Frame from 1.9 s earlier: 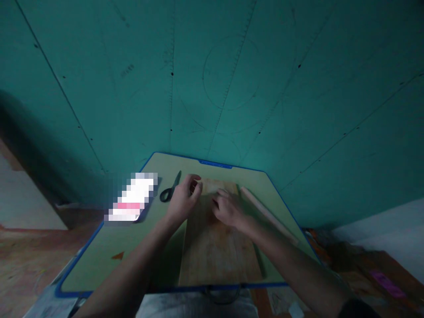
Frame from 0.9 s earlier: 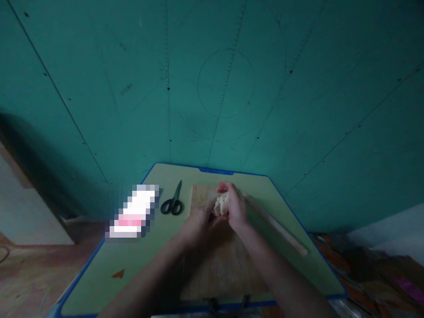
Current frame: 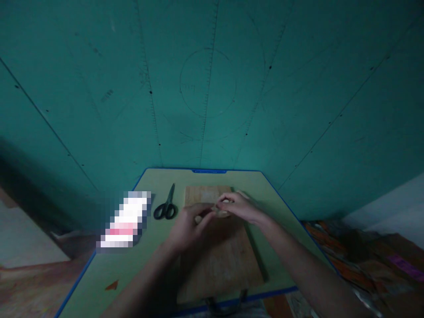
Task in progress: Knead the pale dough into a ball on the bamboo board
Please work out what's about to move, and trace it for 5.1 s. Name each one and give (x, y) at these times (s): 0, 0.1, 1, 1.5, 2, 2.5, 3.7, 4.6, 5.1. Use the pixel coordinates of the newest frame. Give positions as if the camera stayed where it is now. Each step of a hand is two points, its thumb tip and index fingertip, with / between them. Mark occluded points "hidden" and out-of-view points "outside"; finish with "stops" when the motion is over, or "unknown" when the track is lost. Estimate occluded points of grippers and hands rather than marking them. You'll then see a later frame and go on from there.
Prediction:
pale dough lump: (222, 211) (222, 212) (220, 220) (219, 213) (207, 207) (215, 202) (217, 210) stops
left hand: (213, 214)/(216, 210) (205, 203)/(208, 203) (195, 196)/(199, 202) (190, 194)/(195, 202) (189, 194)/(194, 201) (190, 195)/(195, 203) (188, 192)/(193, 198) (196, 199)/(199, 205) (198, 199)/(201, 206)

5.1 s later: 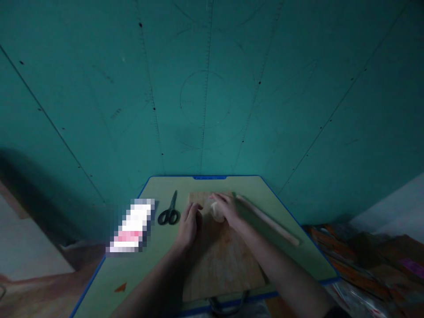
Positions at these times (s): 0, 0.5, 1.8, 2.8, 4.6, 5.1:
right hand: (214, 193)/(210, 200) (217, 210)/(220, 216) (215, 199)/(213, 202) (219, 189)/(225, 206) (218, 209)/(219, 215) (218, 208)/(219, 214)

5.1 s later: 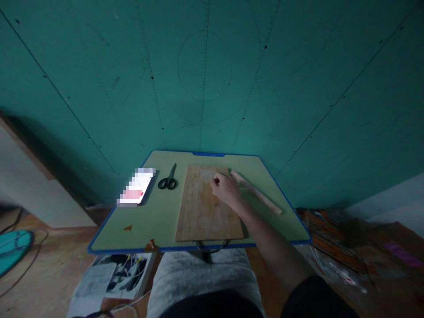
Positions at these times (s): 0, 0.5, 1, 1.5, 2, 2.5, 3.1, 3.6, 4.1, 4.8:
pale dough lump: hidden hidden (214, 190) (213, 190) (213, 193) (209, 190) (218, 188) (216, 176) (220, 185) (208, 185)
right hand: (212, 178)/(213, 184) (209, 179)/(209, 184) (206, 176)/(207, 181) (209, 174)/(209, 180) (210, 195)/(206, 182) (201, 188)/(208, 196) (213, 168)/(217, 180) (215, 162)/(215, 169) (217, 187)/(216, 179) (204, 188)/(203, 189)

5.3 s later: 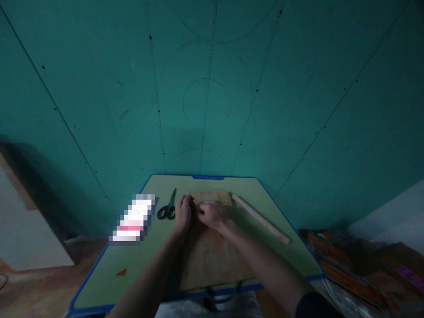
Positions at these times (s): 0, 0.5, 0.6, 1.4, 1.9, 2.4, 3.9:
pale dough lump: (202, 210) (220, 201) (221, 201) (218, 219) (212, 219) (210, 226) (212, 225)
right hand: (196, 210)/(198, 214) (220, 185)/(216, 196) (223, 185)/(219, 194) (216, 212)/(210, 209) (210, 216)/(208, 221) (203, 222)/(205, 229) (207, 222)/(208, 226)

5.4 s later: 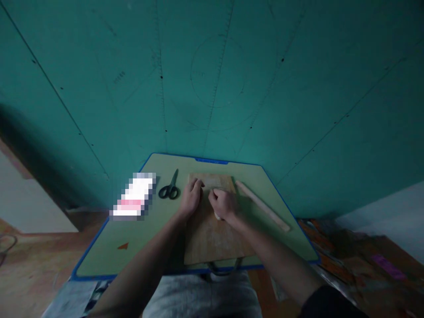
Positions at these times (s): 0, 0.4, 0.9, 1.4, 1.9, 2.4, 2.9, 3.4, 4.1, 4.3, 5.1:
pale dough lump: (218, 213) (218, 215) (219, 218) (221, 226) (218, 214) (214, 204) (214, 198) (223, 207) (216, 207) (214, 205) (210, 197)
left hand: (200, 181)/(202, 188) (200, 179)/(201, 186) (201, 180)/(203, 186) (201, 180)/(203, 187) (201, 180)/(203, 187) (201, 179)/(202, 188) (201, 179)/(203, 187) (201, 180)/(203, 187) (201, 180)/(203, 188) (200, 180)/(203, 188) (214, 197)/(219, 184)
right hand: (210, 192)/(211, 202) (211, 205)/(210, 210) (219, 211)/(210, 211) (214, 222)/(216, 229) (215, 209)/(223, 220) (208, 181)/(207, 194) (204, 198)/(208, 199) (217, 206)/(220, 209) (209, 205)/(214, 212) (208, 200)/(210, 209) (237, 187)/(230, 186)

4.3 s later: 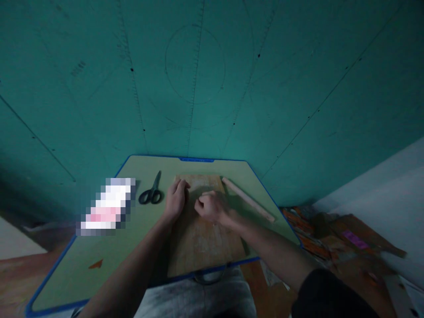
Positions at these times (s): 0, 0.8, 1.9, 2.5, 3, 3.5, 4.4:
pale dough lump: (201, 205) (196, 197) (197, 190) (197, 186) (197, 182) hidden hidden
left hand: (185, 181)/(188, 189) (201, 197)/(205, 184) (204, 187)/(199, 185) (211, 185)/(203, 175) (207, 182)/(204, 187) (195, 208)/(194, 203) (213, 196)/(212, 196)
right hand: (195, 201)/(198, 210) (223, 185)/(216, 185) (219, 222)/(217, 205) (211, 241)/(219, 205) (212, 224)/(217, 201) (213, 223)/(214, 206) (218, 226)/(213, 211)

